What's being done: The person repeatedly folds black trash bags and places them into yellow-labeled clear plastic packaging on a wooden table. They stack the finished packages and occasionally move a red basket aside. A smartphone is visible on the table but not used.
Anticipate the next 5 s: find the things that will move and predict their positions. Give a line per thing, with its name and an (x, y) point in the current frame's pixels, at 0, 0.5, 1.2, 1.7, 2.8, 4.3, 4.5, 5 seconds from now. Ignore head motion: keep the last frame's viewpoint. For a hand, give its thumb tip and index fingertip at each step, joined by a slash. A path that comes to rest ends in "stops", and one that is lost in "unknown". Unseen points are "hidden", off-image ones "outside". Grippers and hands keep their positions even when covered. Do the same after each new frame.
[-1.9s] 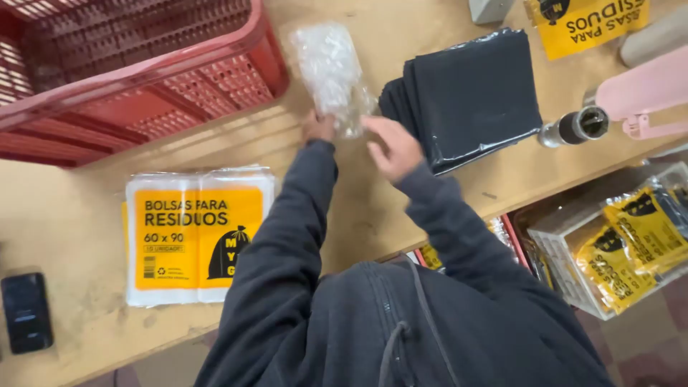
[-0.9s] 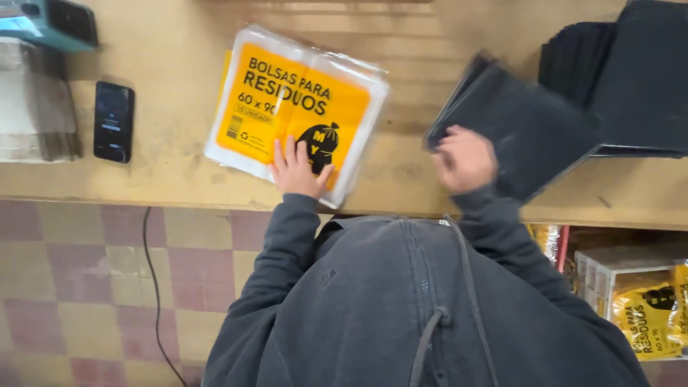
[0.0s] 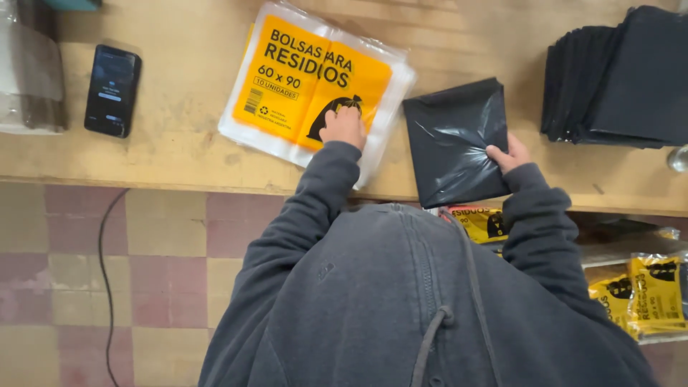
folded black trash bag: (457, 142) (456, 128) (447, 127) (426, 138) (382, 154) hidden hidden hidden
yellow-labeled clear plastic package: (317, 88) (316, 87) (320, 90) (328, 88) (336, 85) (387, 129) (400, 131) (280, 158)
left hand: (360, 122)/(357, 121) (358, 123)/(354, 122) (364, 122)/(356, 122) (395, 114)/(373, 87) (329, 156)/(322, 158) (348, 205)/(346, 199) (356, 186)/(336, 174) (253, 215)/(251, 209)
right hand: (483, 144)/(490, 131) (490, 138)/(497, 123) (476, 133)/(473, 115) (446, 142)/(441, 124) (407, 93)/(412, 92) (434, 185)/(443, 189) (452, 145)/(455, 158) (384, 69)/(402, 24)

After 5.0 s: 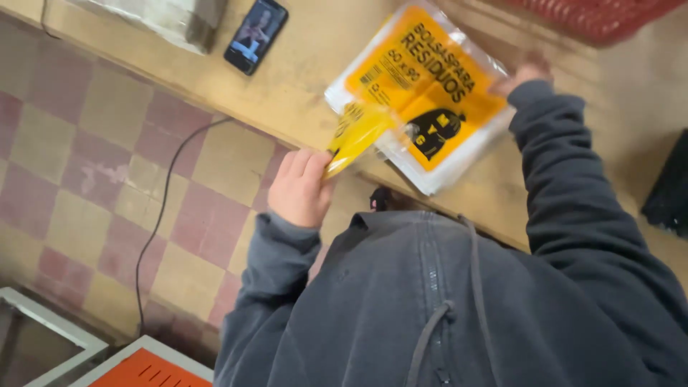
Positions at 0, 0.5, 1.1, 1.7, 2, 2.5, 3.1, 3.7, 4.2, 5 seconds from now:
stack of yellow-labeled packaging sleeves: (421, 97) (425, 108) (480, 83) (496, 84) (499, 91) stops
folded black trash bag: hidden hidden outside outside (611, 216) (545, 208) (557, 196) (496, 182) (479, 171) (494, 99)
yellow-labeled clear plastic package: (360, 134) (334, 9) (345, 48) stops
yellow-labeled clear plastic package: (421, 95) (425, 107) (474, 85) (476, 78) (470, 86) (486, 92) (484, 94) (493, 97) (488, 92) (504, 92)
left hand: (327, 167)/(328, 160) outside (431, 180)/(446, 161) (459, 179)/(474, 162) (465, 160)/(462, 145) (483, 137)/(484, 140) (491, 136)/(489, 136) (481, 149)/(489, 137) (433, 145)/(432, 141) (419, 63)/(431, 38)
right hand: (486, 88)/(521, 52) (486, 129)/(508, 126) (563, 135)/(610, 118) outside (530, 207)/(538, 199) (556, 217)/(584, 216) (583, 204)/(595, 188) (548, 145)/(554, 152) (549, 130)/(546, 146) (645, 178)/(677, 161)

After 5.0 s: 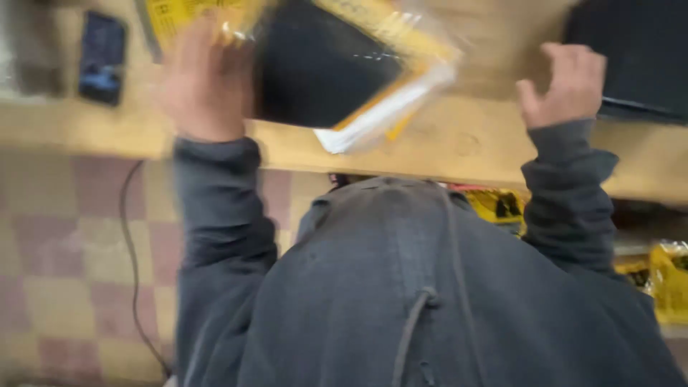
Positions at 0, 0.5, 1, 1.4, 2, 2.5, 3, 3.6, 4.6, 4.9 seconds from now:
folded black trash bag: (640, 54) outside (469, 114) (463, 121) (474, 133) (451, 129) (408, 127) (402, 136) hidden hidden
folded black trash bag: hidden hidden hidden hidden hidden hidden hidden hidden (685, 82) (671, 96)
yellow-labeled clear plastic package: (339, 54) (214, 26) (219, 37) (219, 37) (219, 37) (219, 37) (219, 37) (219, 37) (219, 37) hidden
yellow-labeled clear plastic package: hidden (351, 44) (351, 44) (351, 44) (361, 45) (362, 36) (365, 43) (374, 64) (238, 21) (221, 30)
left hand: (237, 54)/(228, 26) (269, 102)/(266, 99) (415, 118)/(409, 84) (433, 91)/(415, 65) (398, 96)/(385, 91) (376, 75)/(376, 83) (383, 82)/(386, 75) (347, 147)/(347, 140) (208, 68)/(217, 59) (281, 109)/(272, 95)
right hand: (521, 87)/(540, 61) (627, 91)/(630, 89) (409, 153)/(418, 125) (482, 139)/(507, 111) (512, 129)/(510, 119) (497, 134)/(495, 125) (431, 119)/(432, 103) (437, 100)/(446, 104) (590, 127)/(620, 97) (622, 116)/(621, 95)

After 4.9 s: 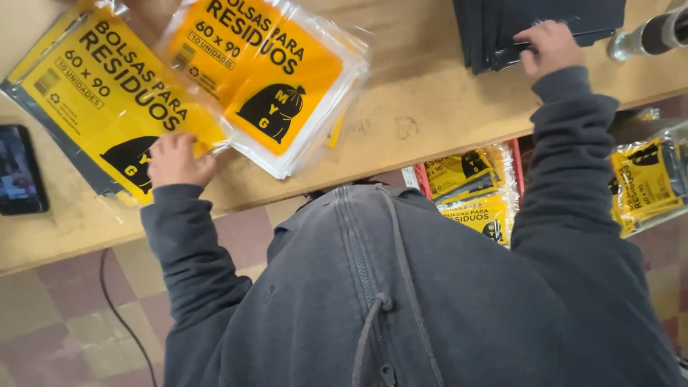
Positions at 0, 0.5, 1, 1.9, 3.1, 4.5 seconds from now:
folded black trash bag: (559, 22) (553, 18) (475, 56) (405, 92) (348, 145) hidden
yellow-labeled clear plastic package: (113, 102) (124, 122) (124, 122) (124, 122) (124, 122) hidden
yellow-labeled clear plastic package: (263, 70) (270, 68) (270, 69) (278, 69) (307, 86) (124, 120)
left hand: (211, 154)/(197, 143) (306, 132)/(294, 121) (303, 107)/(296, 112) (315, 94)/(310, 100) (302, 171)/(301, 163) (248, 126)/(240, 124)
right hand: (526, 53)/(518, 34) (528, 39)/(524, 19) (410, 108)/(401, 91) (451, 90)/(449, 70) (381, 101)/(390, 101) (493, 50)/(492, 49)

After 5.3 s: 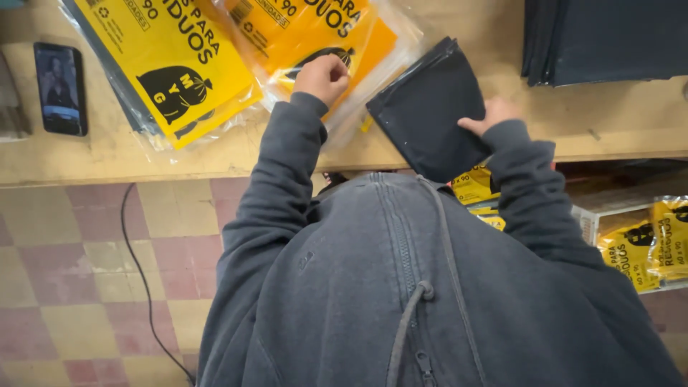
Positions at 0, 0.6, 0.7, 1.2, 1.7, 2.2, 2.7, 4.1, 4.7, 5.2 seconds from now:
folded black trash bag: (430, 113) (432, 96) (430, 99) (386, 101) (372, 102) hidden hidden hidden hidden hidden
folded black trash bag: (621, 38) (621, 38) (621, 38) (621, 38) (621, 38) (621, 38) (637, 34) (455, 110) (414, 99) (392, 99)
yellow-labeled clear plastic package: (312, 38) (330, 38) (329, 40) (323, 39) (325, 35) (387, 78) (140, 16) (170, 37) stops
yellow-labeled clear plastic package: hidden hidden hidden hidden hidden (304, 37) (304, 37) (319, 38) (332, 43) (324, 27)
left hand: (344, 77)/(341, 79) (362, 64)/(355, 73) (357, 60)/(354, 64) (348, 77)/(361, 65) (314, 106)/(311, 91) (365, 162)/(340, 123) outside/(81, 17) (364, 70)/(361, 75) (381, 67)/(367, 38) (367, 50)/(362, 30)
right hand: (460, 119)/(476, 110) (465, 111)/(468, 95) (457, 116)/(460, 98) (405, 41)/(415, 39) (395, 8)/(400, 11) (415, 115)/(418, 129) (551, 79)/(580, 49) (497, 117)/(499, 98) (438, 111)/(436, 91) (407, 102)/(403, 79)

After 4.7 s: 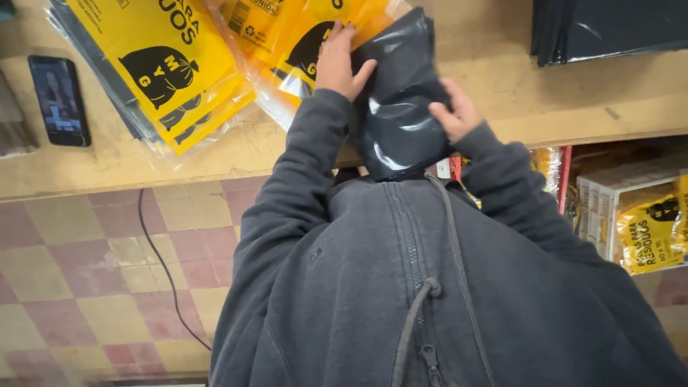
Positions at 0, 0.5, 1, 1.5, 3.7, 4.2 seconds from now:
folded black trash bag: (400, 97) (378, 99) (359, 112) (358, 111) hidden hidden
yellow-labeled clear plastic package: (317, 38) (308, 21) (313, 25) (312, 14) (121, 64) (121, 64)
left hand: (371, 58)/(353, 28) (355, 41)/(348, 20) (339, 64)/(334, 36) (291, 79)/(289, 65) (312, 109)/(305, 89) (314, 70)/(311, 71)
right hand: (431, 103)/(428, 81) (398, 96)/(393, 71) (375, 92)/(375, 56) (385, 23)/(388, 19) (509, 152)/(545, 106) (542, 73)/(562, 65)

